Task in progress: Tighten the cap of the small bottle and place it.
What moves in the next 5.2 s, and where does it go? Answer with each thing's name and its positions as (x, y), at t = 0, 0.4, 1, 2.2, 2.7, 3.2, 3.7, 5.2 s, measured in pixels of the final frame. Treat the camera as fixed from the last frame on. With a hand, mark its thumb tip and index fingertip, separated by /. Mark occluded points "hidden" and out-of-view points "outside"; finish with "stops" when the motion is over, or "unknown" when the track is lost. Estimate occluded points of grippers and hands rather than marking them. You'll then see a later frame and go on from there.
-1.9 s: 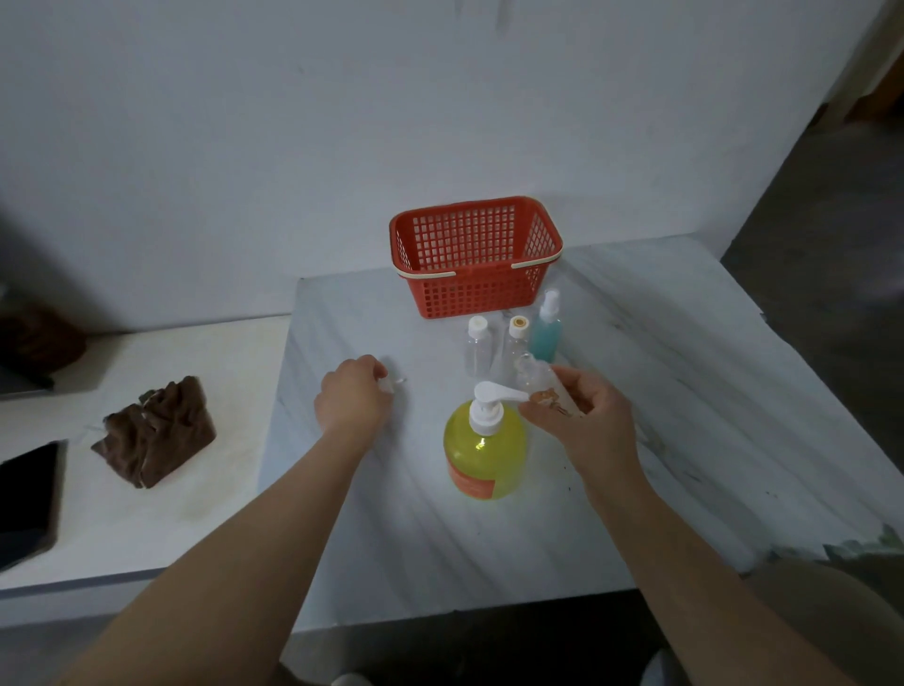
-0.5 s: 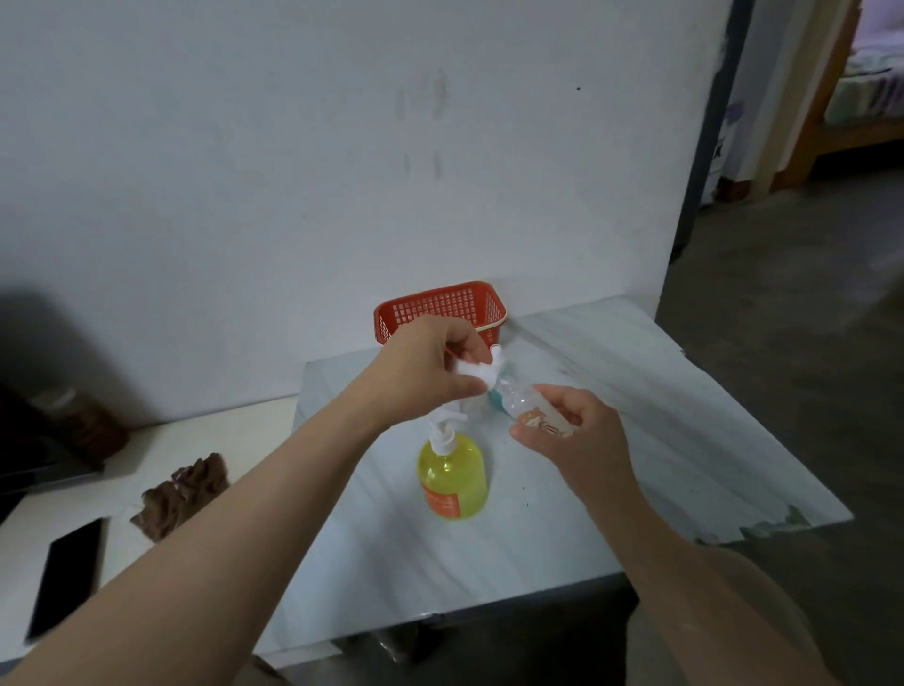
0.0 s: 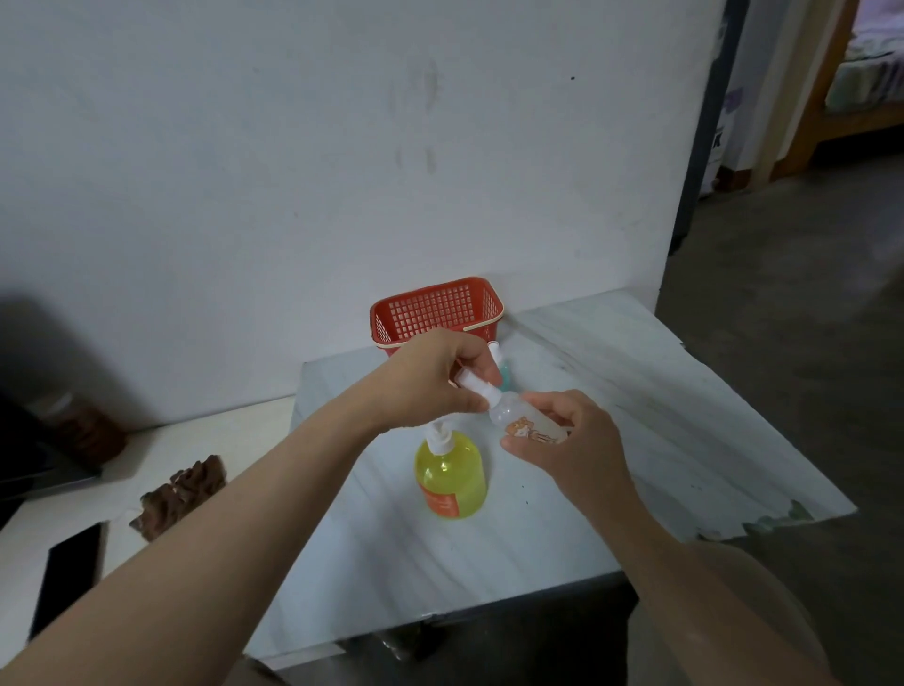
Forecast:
small clear spray bottle with orange label: (527, 421) (515, 421) (514, 424) (499, 441) (496, 399) (484, 401) (532, 378) (547, 356)
white spray nozzle cap: (476, 385) (468, 375) (470, 384) (453, 399) (471, 344) (469, 330) (534, 345) (549, 339)
left hand: (488, 406)/(497, 386) (498, 399)/(497, 360) (498, 403)/(499, 370) (473, 405)/(470, 401) (482, 358)/(472, 361) (480, 345)/(484, 355) (487, 344)/(489, 324) (482, 337)/(488, 325)
right hand: (502, 435)/(516, 399) (482, 433)/(500, 402) (483, 435)/(500, 401) (472, 453)/(484, 428) (473, 406)/(484, 397) (469, 400)/(461, 405) (514, 387)/(525, 382) (477, 354)/(473, 338)

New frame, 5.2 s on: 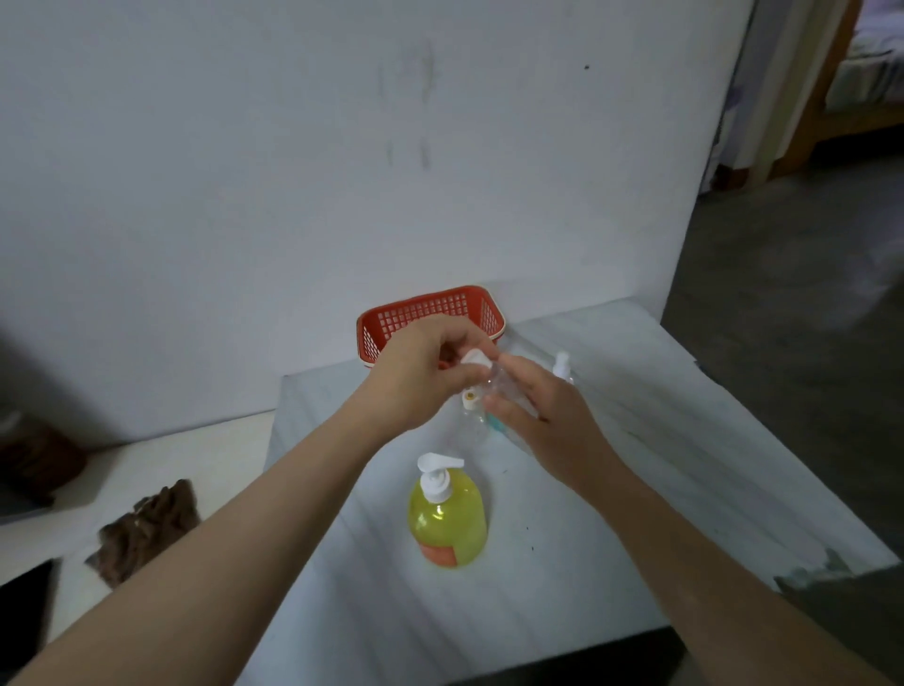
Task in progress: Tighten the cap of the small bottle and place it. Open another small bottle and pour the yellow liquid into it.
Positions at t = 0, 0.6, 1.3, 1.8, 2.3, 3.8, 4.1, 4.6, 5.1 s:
small clear unlabeled bottle: (508, 393) (516, 411) (505, 421) (509, 424) (499, 421) (492, 482) (492, 481) stops
small white screw cap: (476, 362) (478, 388) (464, 399) (466, 405) (422, 408) hidden hidden hidden hidden
left hand: (489, 373)/(496, 360) (487, 403)/(495, 379) (481, 399)/(464, 400) (477, 409)/(472, 402) (421, 394)/(413, 412) (438, 404)/(455, 416) (427, 407)/(449, 412) (427, 423)/(454, 424) (432, 419)/(457, 417)
right hand: (484, 394)/(478, 374) (484, 420)/(489, 371) (476, 435)/(477, 387) (479, 438)/(482, 392) (480, 436)/(485, 397) (466, 500)/(471, 451) (467, 498)/(471, 447) (469, 503)/(468, 451) (464, 494)/(464, 441)

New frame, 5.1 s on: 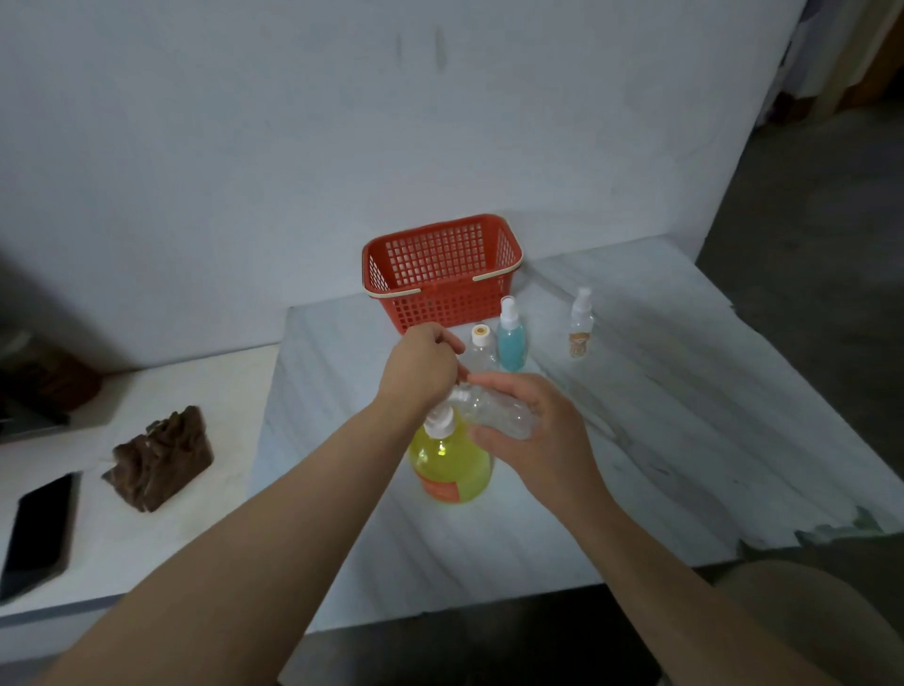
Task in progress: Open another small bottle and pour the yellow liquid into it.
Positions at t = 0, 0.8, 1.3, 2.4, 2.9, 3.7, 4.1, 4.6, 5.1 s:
left hand: (437, 351)/(464, 351) (429, 355)/(454, 347) (426, 370)/(452, 357) (427, 373)/(459, 361) (428, 369)/(458, 359) (427, 377)/(459, 365) (432, 364)/(461, 355) (428, 374)/(460, 362) (428, 375)/(459, 364)
right hand: (468, 430)/(469, 374) (469, 437)/(484, 389) (466, 433)/(477, 383) (468, 435)/(474, 387) (467, 437)/(476, 387) (468, 440)/(487, 399) stops

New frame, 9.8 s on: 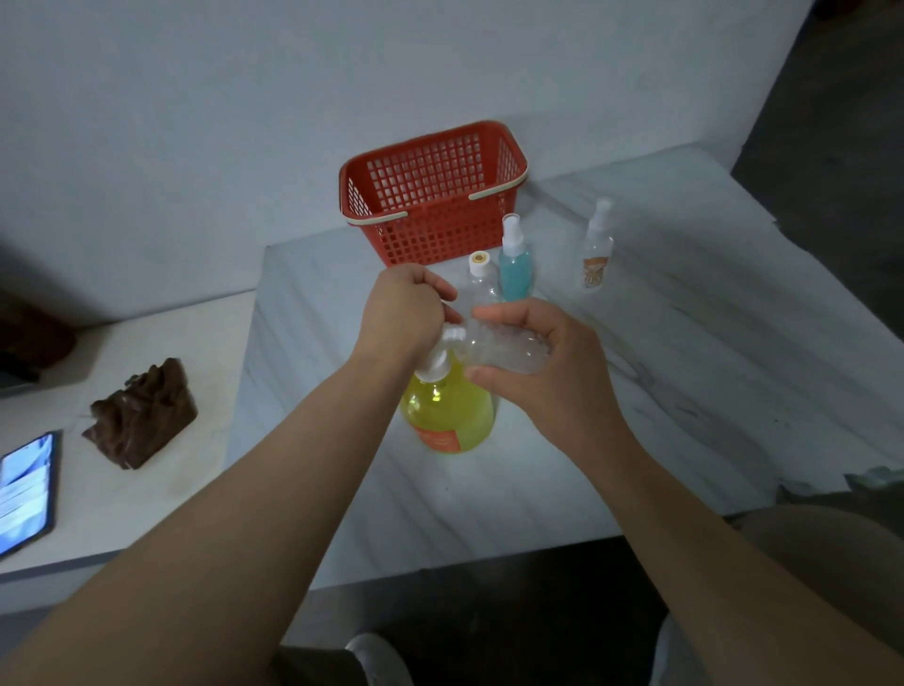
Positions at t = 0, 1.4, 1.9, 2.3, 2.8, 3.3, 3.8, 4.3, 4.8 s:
left hand: (419, 309)/(454, 294) (420, 298)/(456, 288) (417, 302)/(453, 290) (428, 321)/(452, 297) (420, 289)/(452, 276) (415, 308)/(453, 296) (415, 292)/(449, 285) (422, 290)/(454, 285) (421, 310)/(454, 297)
right hand: (458, 373)/(472, 315) (460, 370)/(474, 314) (461, 371)/(472, 317) (462, 374)/(474, 320) (462, 370)/(471, 306) (464, 377)/(494, 331) (459, 369)/(486, 317) (460, 371)/(487, 311) (459, 373)/(485, 323)

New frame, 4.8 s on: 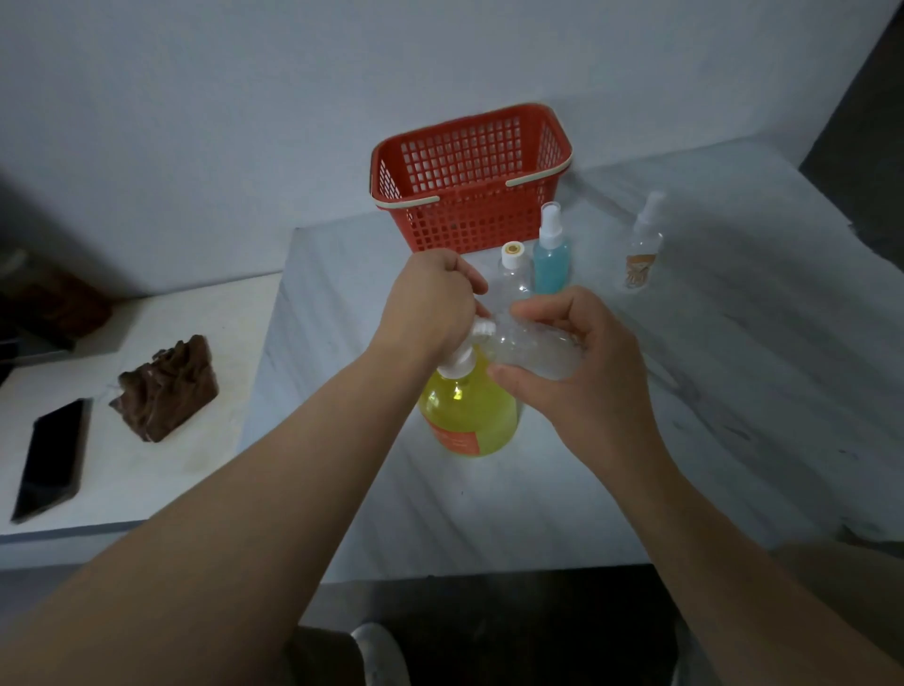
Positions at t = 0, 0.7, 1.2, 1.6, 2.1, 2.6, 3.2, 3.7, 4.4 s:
left hand: (448, 300)/(484, 289) (447, 275)/(483, 269) (442, 293)/(482, 282) (444, 286)/(481, 278) (451, 272)/(487, 272) (440, 297)/(482, 285) (448, 277)/(484, 270) (449, 287)/(488, 291) (451, 270)/(486, 267)
right hand: (485, 371)/(517, 318) (512, 368)/(536, 318) (510, 366)/(536, 321) (510, 368)/(533, 318) (514, 366)/(535, 309) (510, 369)/(535, 323) (511, 370)/(535, 313) (511, 370)/(532, 318) (508, 366)/(530, 308)

